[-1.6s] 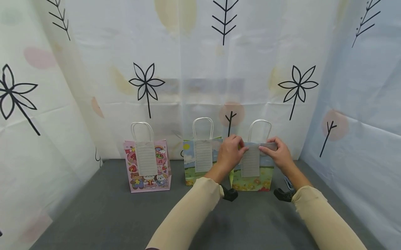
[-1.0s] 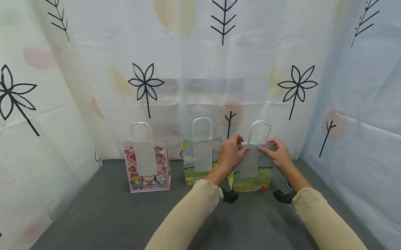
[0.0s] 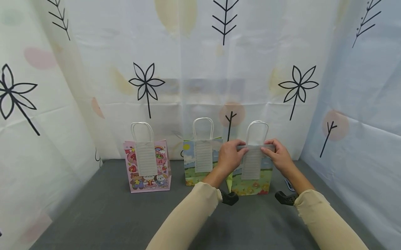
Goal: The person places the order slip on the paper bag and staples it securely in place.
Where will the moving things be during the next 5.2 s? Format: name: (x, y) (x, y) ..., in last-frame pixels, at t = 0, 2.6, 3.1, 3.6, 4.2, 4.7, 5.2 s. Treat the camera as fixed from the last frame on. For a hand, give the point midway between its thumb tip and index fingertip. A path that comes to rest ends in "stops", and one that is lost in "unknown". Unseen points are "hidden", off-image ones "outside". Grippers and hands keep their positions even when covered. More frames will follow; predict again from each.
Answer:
small light-blue stapler: (289, 185) (291, 182) (289, 182) (286, 183) (286, 184) (287, 182) (287, 174)
right hand: (263, 147) (296, 187) (293, 185) (291, 185) (288, 188) (288, 186) (288, 177)

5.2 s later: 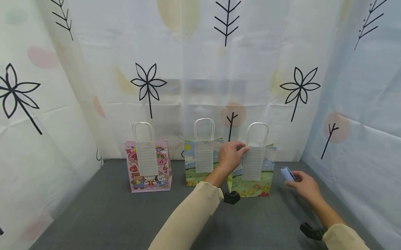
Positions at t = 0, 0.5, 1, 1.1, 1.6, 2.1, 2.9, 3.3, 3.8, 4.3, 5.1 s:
small light-blue stapler: (288, 175) (288, 164) (280, 151) (276, 150) (261, 144) (256, 143) (254, 146) stops
right hand: (289, 179) (287, 167) (276, 155) (273, 153) (258, 147) (255, 147) (254, 151) stops

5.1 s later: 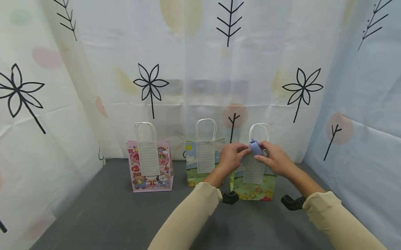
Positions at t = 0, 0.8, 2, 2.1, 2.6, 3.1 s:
small light-blue stapler: (256, 148) (256, 149) (263, 145) (267, 145) (283, 157) hidden
right hand: (255, 151) (256, 153) (261, 149) (265, 149) (280, 161) unknown

